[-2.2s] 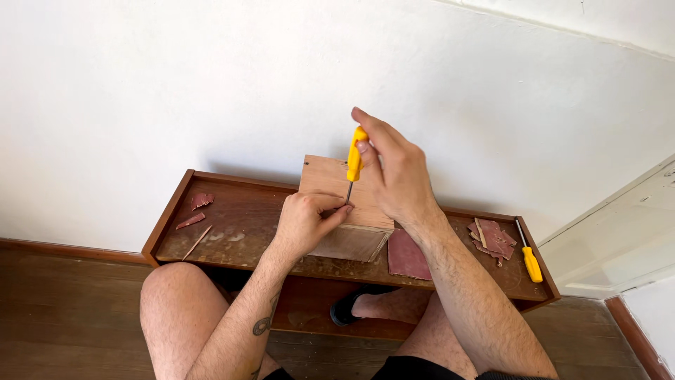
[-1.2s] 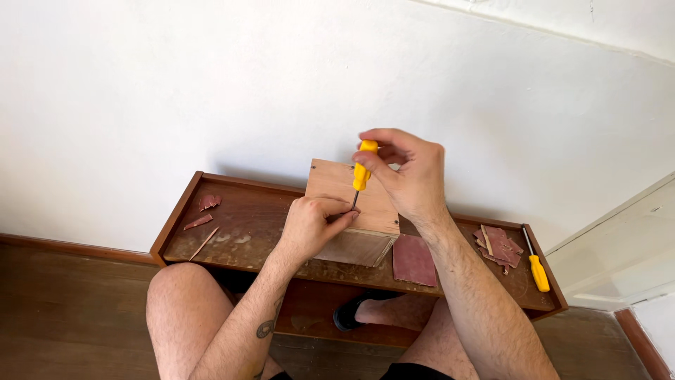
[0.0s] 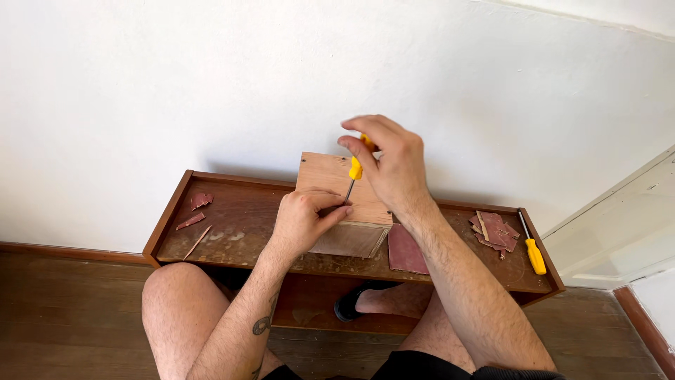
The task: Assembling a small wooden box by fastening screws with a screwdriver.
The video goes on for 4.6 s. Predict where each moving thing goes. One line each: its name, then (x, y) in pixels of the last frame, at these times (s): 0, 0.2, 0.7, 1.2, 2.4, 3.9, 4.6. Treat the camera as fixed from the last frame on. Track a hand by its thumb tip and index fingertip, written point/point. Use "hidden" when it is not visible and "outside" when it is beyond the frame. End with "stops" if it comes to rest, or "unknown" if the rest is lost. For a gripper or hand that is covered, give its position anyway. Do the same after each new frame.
yellow-handled screwdriver: (355, 169) (346, 169) (344, 167) (347, 165) (343, 167) (340, 175) (344, 177)
left hand: (345, 209)/(348, 204) (344, 207)/(346, 205) (344, 208)/(346, 205) (341, 209)/(346, 203) (343, 207)/(346, 204) (356, 112)/(339, 147) (363, 118)/(347, 155)
right hand: (344, 139)/(347, 128) (355, 141)/(325, 119) (346, 145)/(327, 114) (359, 139)/(332, 118) (333, 155)/(337, 129) (334, 244)/(352, 179) (332, 242)/(346, 178)

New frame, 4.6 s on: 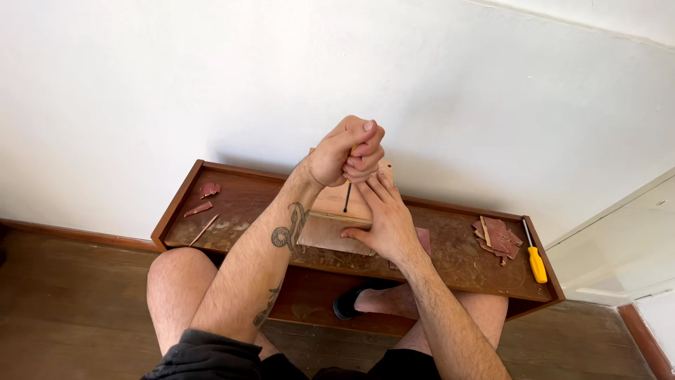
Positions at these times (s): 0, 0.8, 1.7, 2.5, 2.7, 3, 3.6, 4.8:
yellow-handled screwdriver: (351, 174) (355, 174) hidden (347, 169) (351, 168) (356, 171) (346, 177) (332, 226)
left hand: (373, 118)/(356, 152) (376, 122)/(370, 157) (379, 124)/(397, 113) (351, 113)/(366, 140) (357, 115)/(367, 147) (368, 124)/(374, 156) (350, 118)/(364, 149) (332, 218)/(340, 217)
right hand: (336, 238)/(353, 176) (338, 238)/(355, 180) (340, 236)/(355, 183) (339, 238)/(356, 180) (339, 235)/(356, 180) (339, 235)/(355, 179) (338, 237)/(358, 181) (431, 215)/(394, 220)

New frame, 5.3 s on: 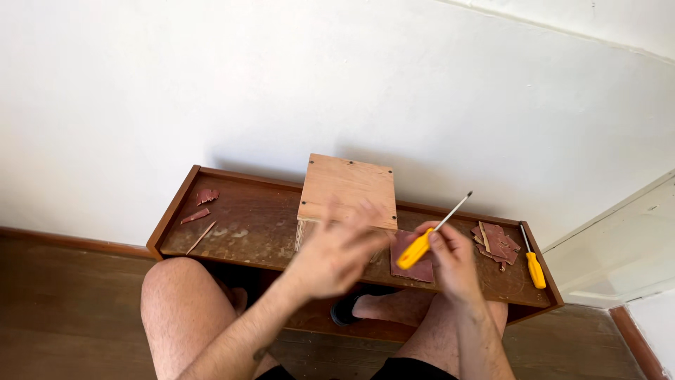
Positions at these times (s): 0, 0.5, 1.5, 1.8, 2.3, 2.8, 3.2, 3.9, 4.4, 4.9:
yellow-handled screwdriver: (430, 234) (449, 250) (450, 250) (450, 250) (450, 250) (450, 250) (450, 250) (450, 250) (451, 251) (480, 199)
left hand: (363, 260)/(393, 246) (316, 200)/(314, 171) (308, 210)/(299, 175) (311, 232)/(297, 178) (307, 241)/(282, 205) (276, 201)/(299, 173) (274, 218)/(287, 196) (274, 213)/(302, 189) (322, 180)/(318, 152) (346, 196)/(339, 169)
right hand: (428, 235)/(416, 232) (440, 246)/(448, 240) (365, 220)/(379, 205) (357, 258)/(390, 216) (340, 285)/(383, 237) (366, 240)/(395, 203) (330, 210)/(372, 164) (294, 234)/(318, 174) (441, 268)/(456, 252) (481, 187)/(494, 180)

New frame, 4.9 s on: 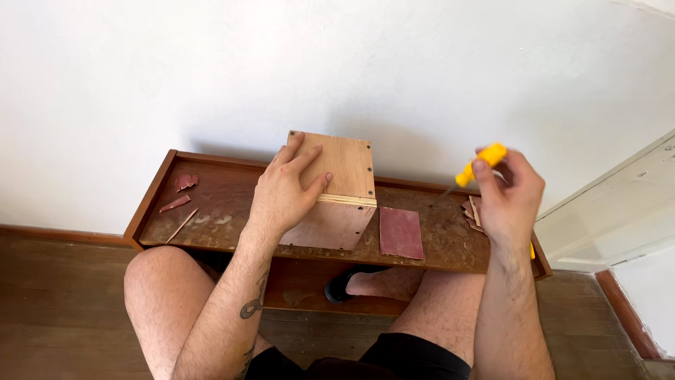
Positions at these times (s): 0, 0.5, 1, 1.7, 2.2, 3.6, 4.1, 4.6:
yellow-handled screwdriver: (468, 174) (402, 144) (403, 147) (386, 152) (404, 164) (391, 154) (402, 152) (393, 150)
left hand: (330, 177)/(322, 149) (329, 176)/(321, 149) (331, 177)/(321, 151) (404, 104)/(424, 47) (430, 150)/(445, 160) (426, 74)/(403, 123) (459, 97)/(420, 140) (443, 94)/(453, 112)
right hand: (469, 162)/(482, 154) (406, 130)/(414, 101) (410, 133)/(415, 104) (390, 139)/(394, 118) (344, 224)/(364, 160) (342, 216)/(364, 159) (350, 212)/(361, 162) (351, 212)/(360, 163)

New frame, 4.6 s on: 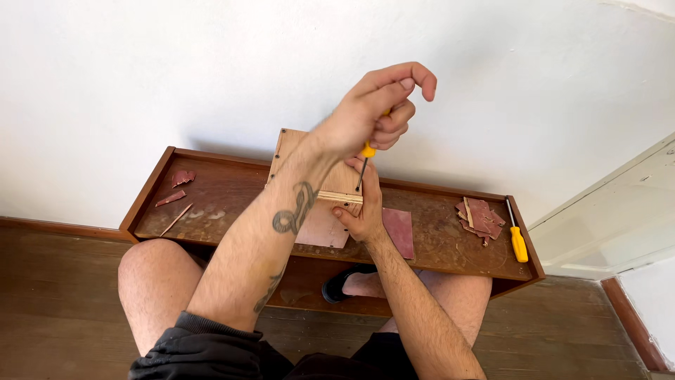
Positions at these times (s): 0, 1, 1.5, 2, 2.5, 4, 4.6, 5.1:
yellow-handled screwdriver: (370, 147) (386, 137) (366, 154) (359, 151) (353, 147) (366, 131) (373, 148) (381, 139)
left hand: (418, 92)/(428, 109) (409, 101)/(452, 85) (404, 119)/(434, 127) (401, 92)/(425, 98) (368, 117)/(427, 46) (388, 121)/(378, 98) (388, 143)/(419, 122) (400, 122)/(407, 106)

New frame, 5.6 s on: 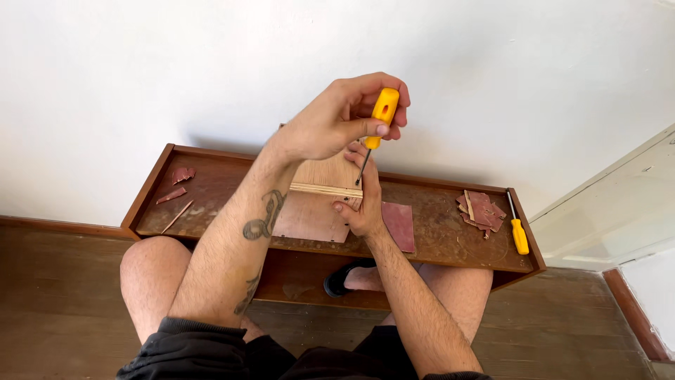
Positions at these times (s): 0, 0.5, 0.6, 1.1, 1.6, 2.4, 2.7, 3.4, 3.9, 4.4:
yellow-handled screwdriver: (376, 134) (373, 132) (372, 134) (370, 121) (368, 134) (368, 138) (375, 113) (380, 114) (370, 133) (375, 132)
left hand: (392, 137)/(414, 109) (387, 107)/(398, 89) (372, 106)/(395, 96) (390, 119)/(385, 82) (396, 129)/(414, 102) (383, 114)/(408, 110) (393, 109)/(389, 77) (396, 111)/(394, 81) (395, 123)/(410, 88) (386, 108)/(408, 84)

